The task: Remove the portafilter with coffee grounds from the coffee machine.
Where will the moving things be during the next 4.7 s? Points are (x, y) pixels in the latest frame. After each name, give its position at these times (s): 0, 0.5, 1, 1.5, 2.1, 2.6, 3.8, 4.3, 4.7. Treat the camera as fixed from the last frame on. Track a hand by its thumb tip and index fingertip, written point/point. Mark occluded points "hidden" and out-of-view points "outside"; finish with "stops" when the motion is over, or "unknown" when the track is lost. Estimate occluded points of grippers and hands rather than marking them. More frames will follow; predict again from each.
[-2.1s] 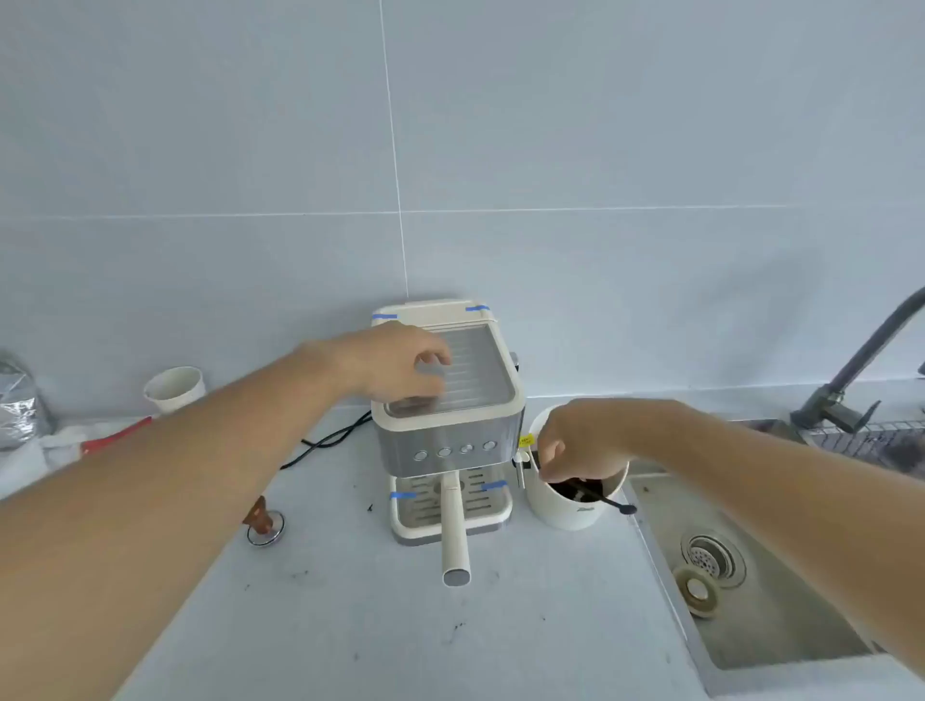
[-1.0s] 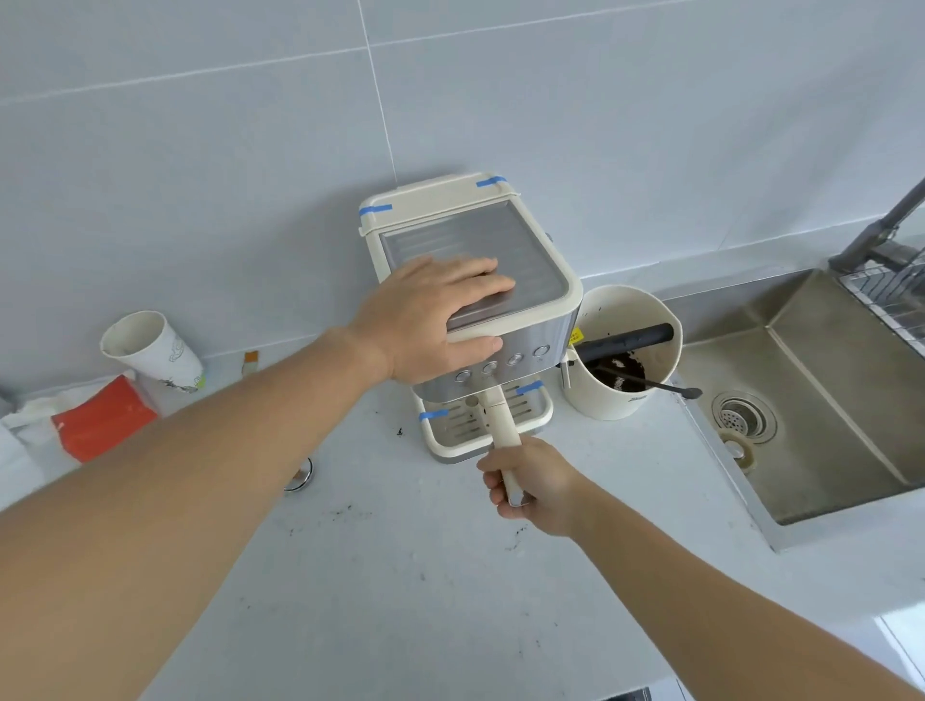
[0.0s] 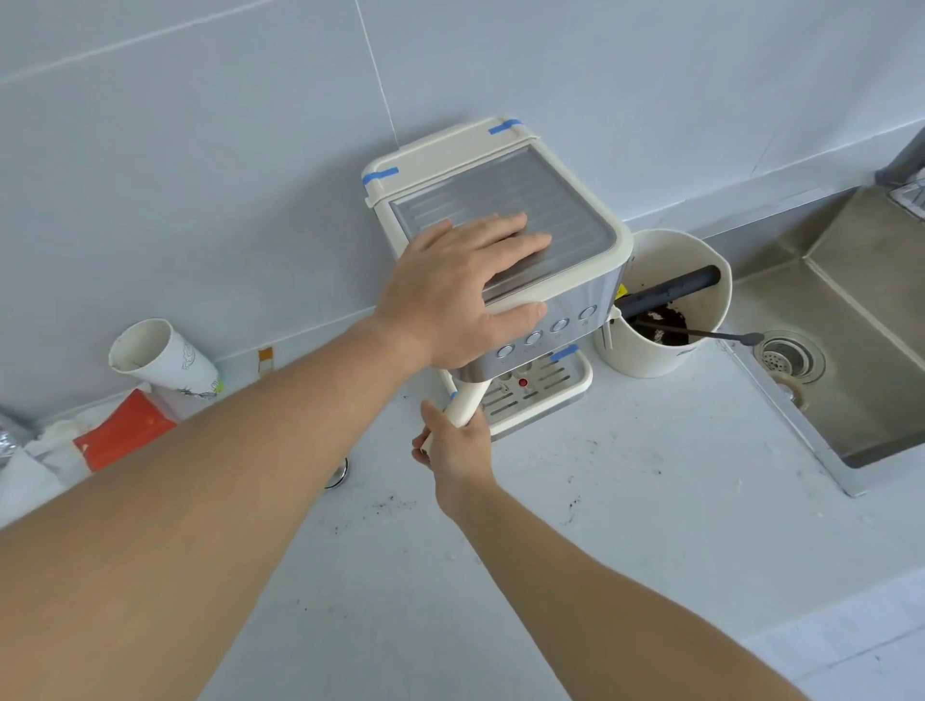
portafilter with cream handle: (465, 400) (524, 435) (592, 458) (708, 450) (803, 329) (765, 287) (702, 284) (702, 289) (697, 292)
left hand: (539, 302)/(545, 232) (539, 302)/(544, 230) (540, 285)/(541, 228) (547, 256)/(524, 205) (597, 216)/(551, 195) (589, 213)/(551, 180) stops
right hand: (425, 409)/(436, 410) (473, 492)/(490, 485) (559, 535)/(582, 524) (677, 513)/(688, 510) (773, 357)/(738, 376) (718, 334)/(716, 340) (691, 343)/(692, 322) (689, 348)/(691, 326) (685, 349)/(683, 335)

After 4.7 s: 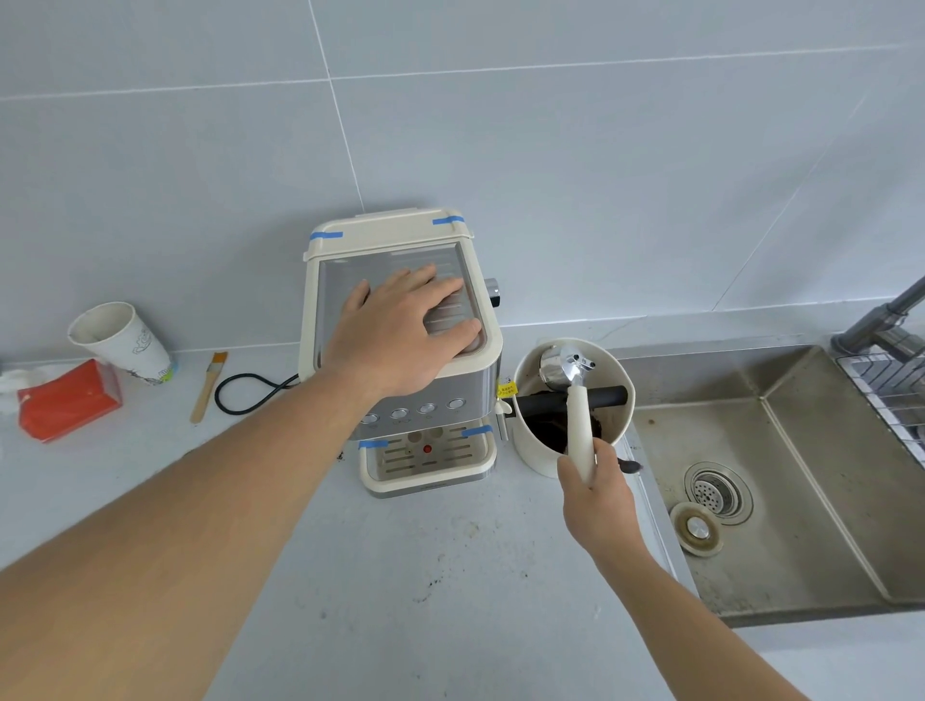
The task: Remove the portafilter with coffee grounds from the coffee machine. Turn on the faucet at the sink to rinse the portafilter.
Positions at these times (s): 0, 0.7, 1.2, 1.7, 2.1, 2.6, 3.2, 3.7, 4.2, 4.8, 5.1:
portafilter with cream handle: (578, 411) (598, 412) (649, 428) (648, 446) (694, 427) outside outside outside outside stops
gray gooseneck faucet with lever: (900, 304) (900, 304) (900, 304) (900, 304) (900, 304) (900, 304) (900, 304) (900, 304) (900, 304) (924, 259) (922, 262)
left hand: (474, 318)/(461, 276) (475, 319)/(459, 277) (471, 320)/(457, 277) (473, 321)/(454, 279) (471, 321)/(461, 290) (832, 422)/(832, 428) outside outside outside outside outside
right hand: (566, 460)/(573, 446) (582, 443)/(575, 452) (654, 465)/(613, 459) (668, 473)/(607, 479) (699, 469)/(656, 482) outside/(909, 498) outside outside outside outside outside

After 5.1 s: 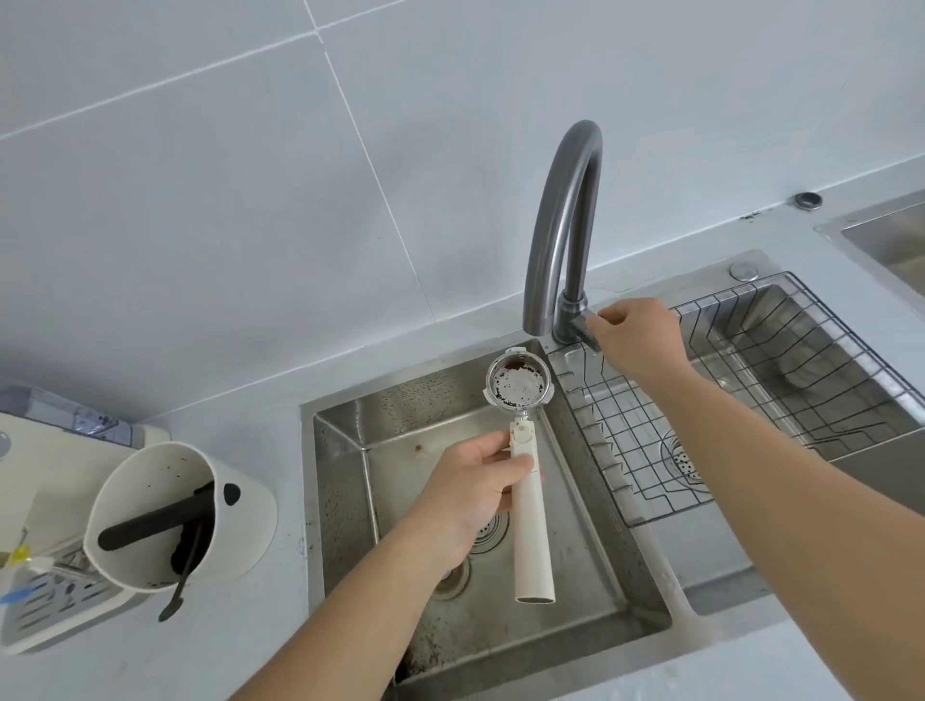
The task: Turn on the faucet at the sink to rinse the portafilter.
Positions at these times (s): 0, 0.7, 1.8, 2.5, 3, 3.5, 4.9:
portafilter with cream handle: (525, 465) (537, 463) (539, 453) (544, 439) (549, 441) (558, 451) (512, 471)
left hand: (530, 464)/(542, 446) (543, 459)/(556, 443) (546, 443)/(559, 430) (551, 426)/(560, 415) (556, 428)/(567, 420) (568, 439)/(579, 429) (520, 467)/(532, 442)
right hand: (596, 314)/(603, 336) (600, 321)/(596, 326) (611, 335)/(606, 330) stops

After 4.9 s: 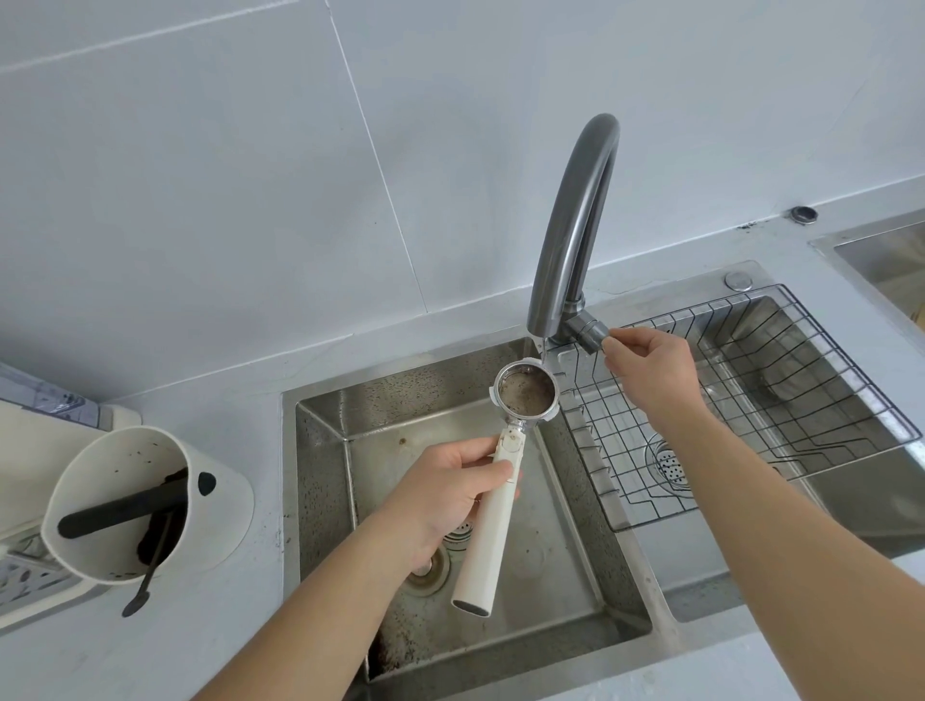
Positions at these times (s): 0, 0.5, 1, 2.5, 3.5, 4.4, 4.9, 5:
portafilter with cream handle: (504, 474) (502, 447) (511, 450) (480, 436) (511, 460) (510, 461) (474, 433) (480, 430)
left hand: (513, 470)/(526, 444) (509, 446)/(522, 418) (517, 445)/(535, 426) (497, 440)/(497, 401) (525, 446)/(537, 440) (523, 448)/(536, 443) (489, 427)/(500, 396) (490, 424)/(505, 394)

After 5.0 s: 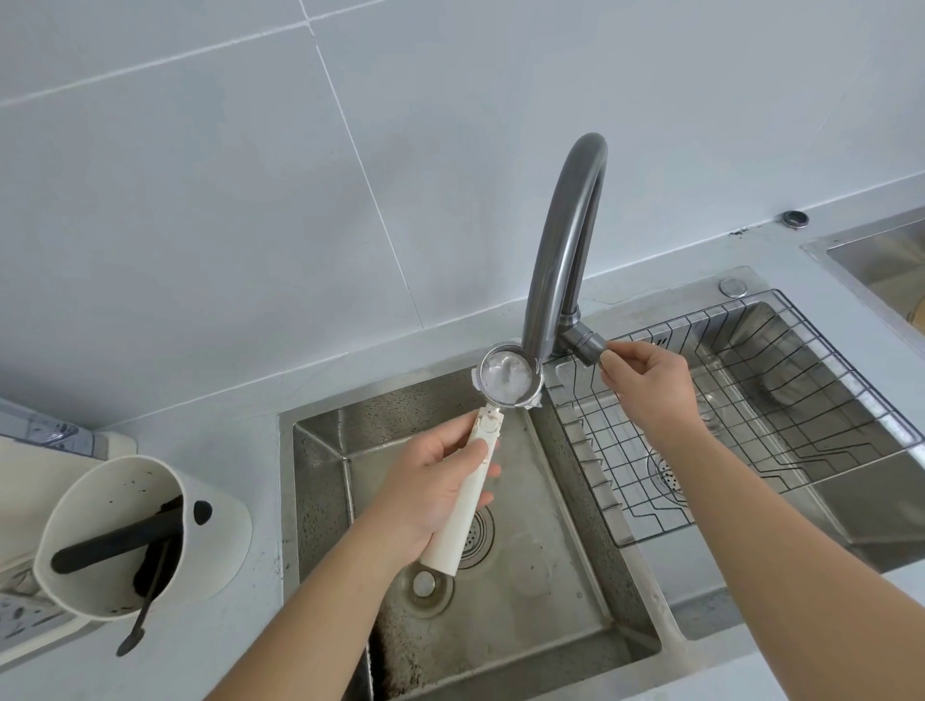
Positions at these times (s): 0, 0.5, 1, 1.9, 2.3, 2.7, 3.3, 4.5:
portafilter with cream handle: (478, 451) (529, 463) (518, 473) (506, 474) (507, 473) (489, 484) (498, 481) (495, 473)
left hand: (489, 445)/(503, 414) (539, 448)/(558, 441) (526, 459)/(546, 466) (516, 462)/(535, 461) (517, 463)/(536, 454) (505, 468)/(523, 460) (510, 470)/(526, 453) (505, 464)/(522, 444)

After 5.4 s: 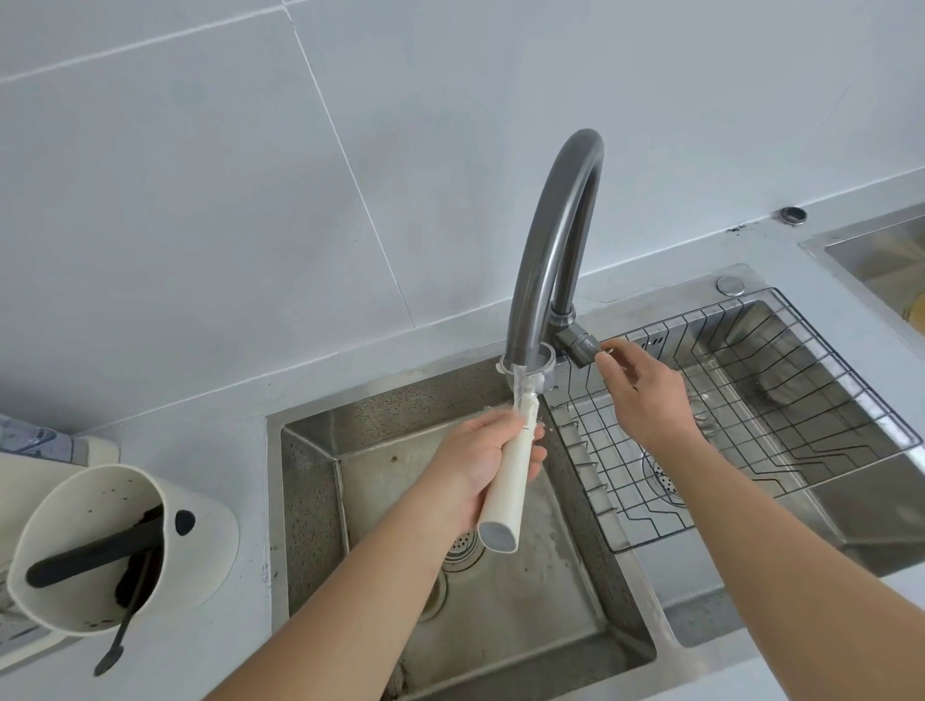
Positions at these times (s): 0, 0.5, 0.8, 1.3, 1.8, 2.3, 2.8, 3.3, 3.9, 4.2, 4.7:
portafilter with cream handle: (517, 438) (514, 447) (512, 473) (487, 508) (450, 496) (406, 450) (393, 455) (380, 457) (374, 496) (386, 539) (421, 567)
gray gooseneck faucet with lever: (559, 249) (560, 248) (560, 248) (560, 248) (560, 249) (559, 248) (557, 248) (558, 247) (557, 248) (561, 257) (576, 266)
left hand: (527, 416)/(536, 421) (525, 421)/(535, 422) (523, 459)/(537, 451) (500, 498)/(523, 474) (464, 487)/(479, 461) (415, 466)/(420, 416) (391, 474)/(405, 429) (382, 470)/(391, 425) (385, 501)/(394, 460) (395, 528)/(397, 491) (431, 552)/(442, 529)
right hand: (604, 352)/(597, 353) (605, 354)/(598, 354) (604, 353)/(597, 353) (604, 353)/(598, 355) (604, 353)/(597, 354) (604, 351)/(597, 354) (605, 337)/(601, 357) (606, 308)/(606, 340) (610, 313)/(617, 353) (616, 324)/(608, 352) (547, 504)/(536, 527)

